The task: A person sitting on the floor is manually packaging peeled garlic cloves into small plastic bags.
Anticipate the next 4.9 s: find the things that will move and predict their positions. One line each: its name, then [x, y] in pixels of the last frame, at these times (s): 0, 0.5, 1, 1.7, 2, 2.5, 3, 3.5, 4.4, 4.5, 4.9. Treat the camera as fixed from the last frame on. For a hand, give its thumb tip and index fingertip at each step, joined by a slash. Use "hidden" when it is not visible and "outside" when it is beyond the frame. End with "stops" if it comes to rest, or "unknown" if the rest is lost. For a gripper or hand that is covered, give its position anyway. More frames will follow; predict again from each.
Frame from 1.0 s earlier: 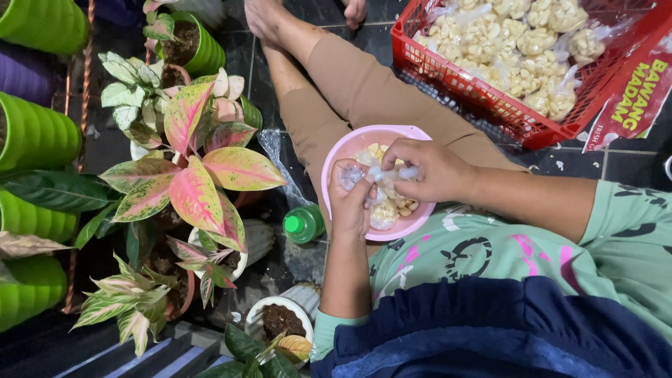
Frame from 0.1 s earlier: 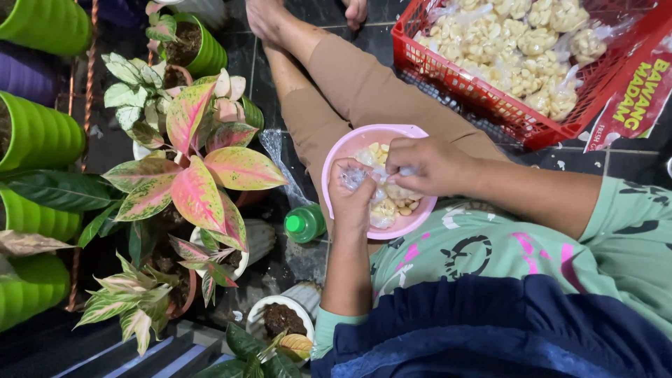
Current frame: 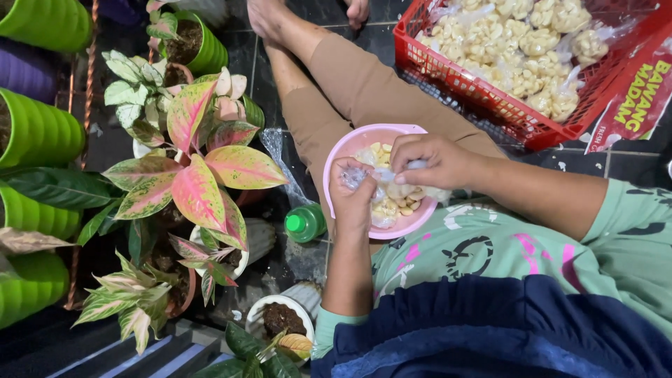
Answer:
wad of crumpled empty plastic bags: [352, 177] [355, 177] [365, 182] [333, 188] [386, 187] [388, 153] [392, 143] [357, 179] [328, 163] [330, 164] [339, 178]
small clear plastic garlic bag: [394, 186] [390, 181] [396, 182] [380, 189] [408, 207] [381, 214] [391, 197] [346, 205] hidden hidden hidden
left hand: [376, 173]/[357, 166] [374, 173]/[355, 163] [391, 172]/[392, 167] [360, 175]/[351, 170] [410, 184]/[408, 159] [376, 231]/[382, 178] [358, 193]/[370, 174] [377, 177]/[369, 156] [378, 167]/[361, 154] [388, 171]/[368, 158] [396, 177]/[378, 183]
right hand: [393, 180]/[397, 179] [406, 174]/[404, 174] [408, 152]/[397, 144] [400, 183]/[392, 169] [391, 198]/[371, 176] [390, 181]/[404, 177] [396, 173]/[398, 169] [371, 195]/[364, 181] [388, 174]/[381, 158] [390, 171]/[382, 161] [404, 177]/[400, 176]

